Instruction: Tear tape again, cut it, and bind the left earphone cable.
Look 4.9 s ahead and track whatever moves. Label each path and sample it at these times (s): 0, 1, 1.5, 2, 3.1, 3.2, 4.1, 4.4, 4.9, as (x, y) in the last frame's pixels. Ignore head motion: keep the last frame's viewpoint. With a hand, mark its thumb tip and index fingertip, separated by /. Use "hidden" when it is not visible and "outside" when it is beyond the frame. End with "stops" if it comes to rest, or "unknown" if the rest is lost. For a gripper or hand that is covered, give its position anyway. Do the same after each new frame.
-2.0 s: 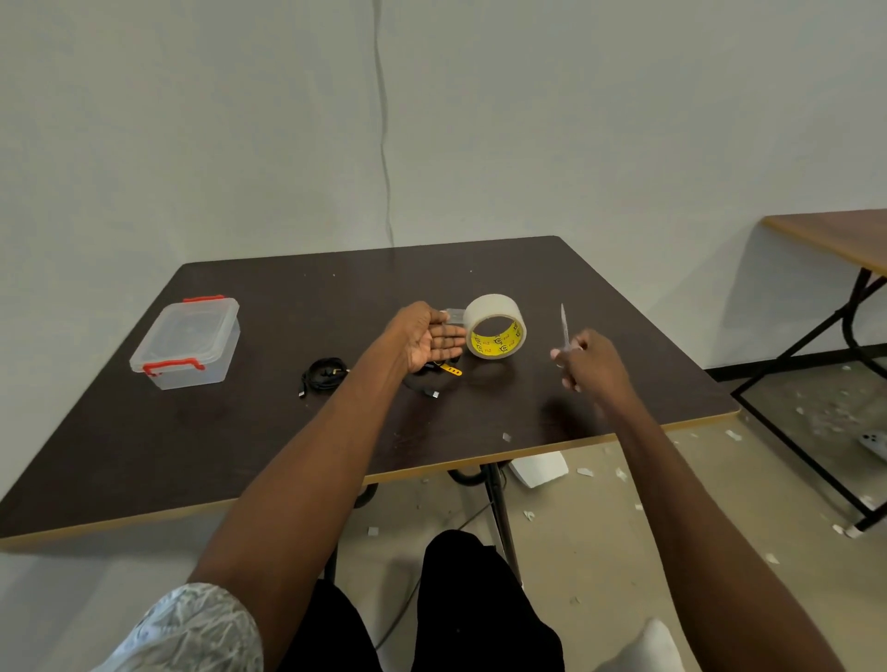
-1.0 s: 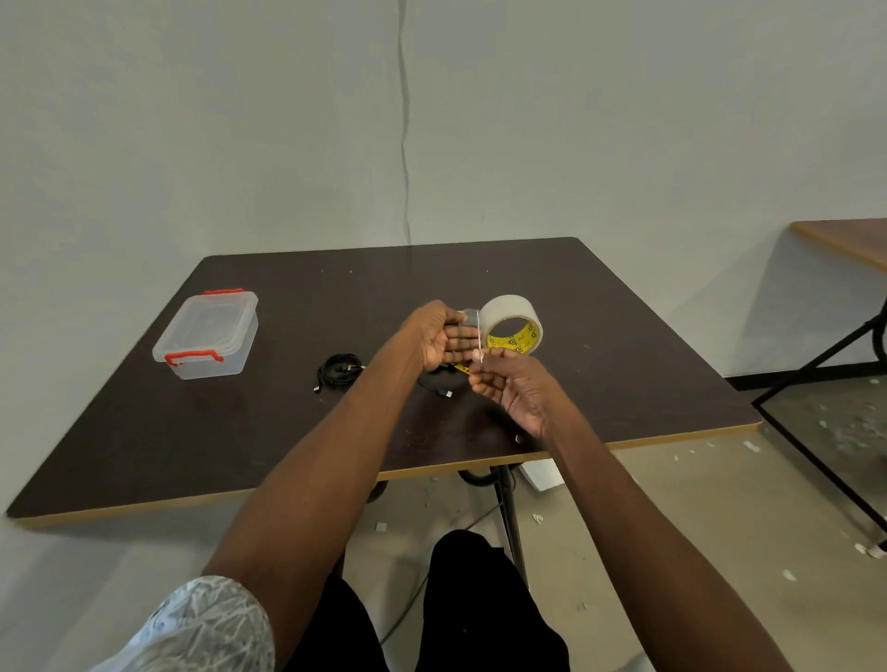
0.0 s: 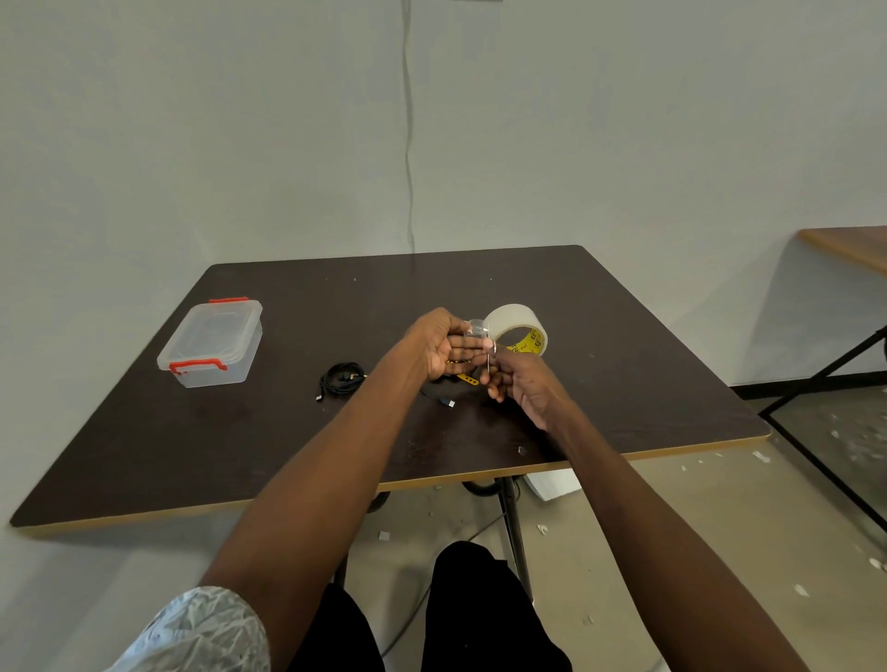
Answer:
tape roll with yellow core: (516, 333) (516, 331) (516, 329) (537, 333) (526, 332) (522, 340) (499, 344) stops
small metal scissors: (489, 358) (490, 350) (490, 348) (503, 381) (488, 397) stops
piece of clear tape: (477, 327) (475, 326) (474, 325) (469, 319) (455, 324) (449, 326) (365, 343) (358, 349) (356, 353)
left hand: (467, 333)/(481, 339) (465, 332)/(479, 332) (464, 330)/(480, 333) (457, 329)/(471, 329) (450, 326)/(449, 326) (444, 329)/(442, 329) (360, 351)/(363, 350) (349, 359)/(354, 357) (340, 370)/(325, 377)
right hand: (486, 342)/(476, 367) (481, 341)/(477, 367) (480, 345)/(477, 362) (492, 391)/(510, 392) (560, 323)/(561, 335) (553, 327)/(554, 337) (376, 347)/(372, 348) (366, 346)/(364, 348) (366, 359)/(364, 361)

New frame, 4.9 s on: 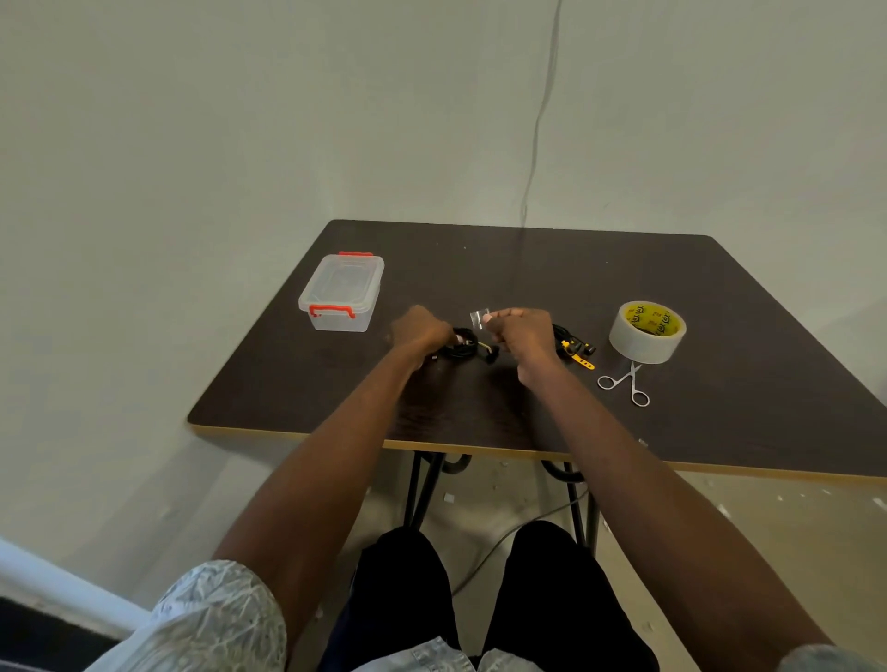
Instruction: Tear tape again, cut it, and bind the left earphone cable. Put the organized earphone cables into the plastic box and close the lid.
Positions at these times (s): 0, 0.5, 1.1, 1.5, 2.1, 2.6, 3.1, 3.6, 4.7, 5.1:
piece of clear tape: (480, 319) (480, 315) (487, 268) (481, 260) (480, 254) (478, 246) (482, 234) (476, 258) hidden hidden
small coiled black earphone cable: (460, 345) (462, 338) (469, 291) (464, 283) (465, 277) (467, 268) (477, 265) (471, 284) (477, 331) (483, 352)
left hand: (457, 334)/(441, 338) (451, 326)/(451, 330) (480, 272)/(474, 266) (474, 266)/(468, 258) (472, 264)/(467, 247) (475, 258)/(477, 231) (477, 239)/(474, 242) (470, 263)/(469, 265) (463, 319)/(455, 329) (384, 284)/(366, 279)
right hand: (488, 327)/(486, 328) (489, 313)/(488, 317) (490, 267)/(494, 275) (486, 257)/(488, 265) (489, 248)/(487, 256) (482, 251)/(482, 248) (489, 235)/(492, 227) (478, 262)/(484, 242) (495, 316)/(495, 321) (483, 309)/(503, 302)

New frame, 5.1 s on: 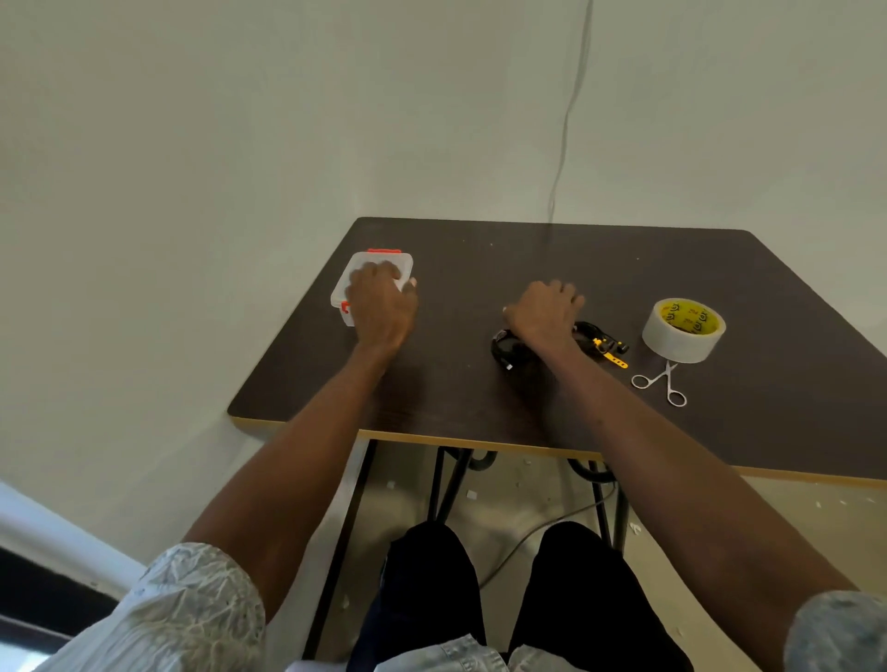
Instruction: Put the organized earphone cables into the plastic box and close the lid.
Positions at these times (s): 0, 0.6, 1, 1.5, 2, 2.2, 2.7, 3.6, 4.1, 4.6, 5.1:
small coiled black earphone cable: (513, 351) (513, 351) (513, 351) (513, 351) (513, 351) (513, 351) (513, 351) (513, 347) (524, 317) (517, 271) (520, 293)
clear plastic box with red latches: (369, 295) (430, 320) (462, 303) (525, 299) (526, 300) (525, 301) (527, 293) stops
clear plastic lid: (374, 276) (430, 300) (463, 282) (526, 278) (527, 279) (530, 279) (525, 226) (429, 294) stops
left hand: (414, 281)/(396, 276) (380, 319)/(397, 295) (421, 284)/(427, 288) (485, 278)/(479, 287) (491, 262)/(465, 256) (534, 297)/(513, 233) (531, 250)/(506, 238) (504, 328)/(483, 329) (509, 308)/(503, 307) (475, 286)/(476, 291) (493, 266)/(497, 268)
right hand: (512, 306)/(532, 299) (468, 278)/(480, 293) (518, 288)/(513, 290) (575, 273)/(573, 287) (586, 280)/(579, 282) (548, 284)/(575, 255) (544, 306)/(564, 259) (570, 320)/(558, 320) (535, 315)/(543, 327) (543, 256)/(539, 260) (581, 263)/(578, 266)

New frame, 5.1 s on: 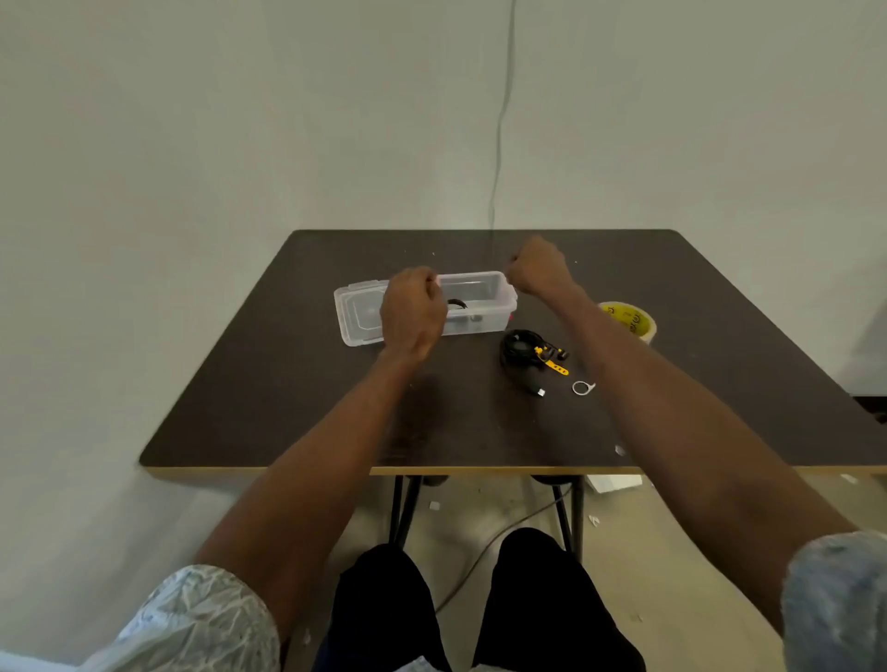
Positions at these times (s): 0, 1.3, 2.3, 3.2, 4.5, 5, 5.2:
black cable with yellow tie: (529, 353) (475, 285) (465, 299) (474, 314) stops
clear plastic lid: (366, 312) (366, 312) (366, 312) (385, 259) (460, 292) stops
left hand: (429, 282)/(434, 283) (429, 304)/(421, 298) (429, 304)/(422, 306) (358, 275)/(347, 260) (421, 285)/(410, 294) (418, 290)/(415, 301) (421, 289)/(409, 292)
right hand: (518, 273)/(516, 276) (494, 262)/(496, 266) (484, 281)/(473, 283) (494, 253)/(493, 272) (504, 294)/(501, 301) stops

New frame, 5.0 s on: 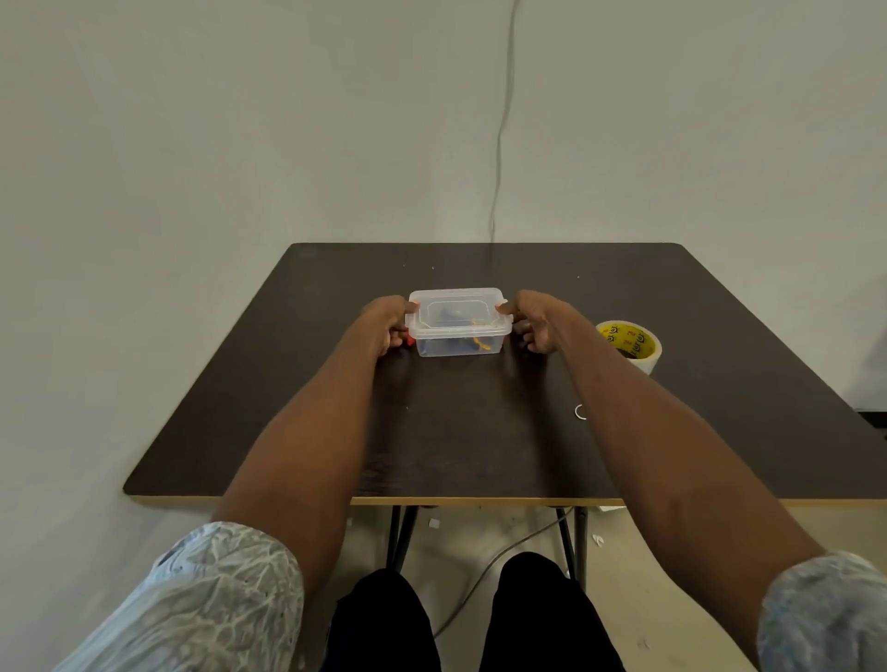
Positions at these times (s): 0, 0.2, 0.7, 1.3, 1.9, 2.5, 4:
tape roll with yellow core: (629, 345) (629, 345) (629, 345) (629, 345) (629, 345) (612, 351) (398, 328)
clear plastic box with red latches: (459, 333) (460, 333) (459, 332) (357, 332) (307, 352) stops
clear plastic lid: (459, 310) (460, 312) (458, 310) (355, 317) (305, 328) stops
left hand: (415, 308)/(412, 319) (418, 306)/(406, 309) (405, 302)/(399, 306) (375, 343)/(351, 344) (422, 324)/(409, 315) (585, 358)/(589, 321) (475, 364)/(474, 336)
right hand: (496, 314)/(508, 320) (498, 314)/(506, 322) (500, 308)/(506, 304) (377, 322)/(386, 315) (461, 324)/(452, 317) (635, 363)/(636, 352) (566, 397)/(571, 398)

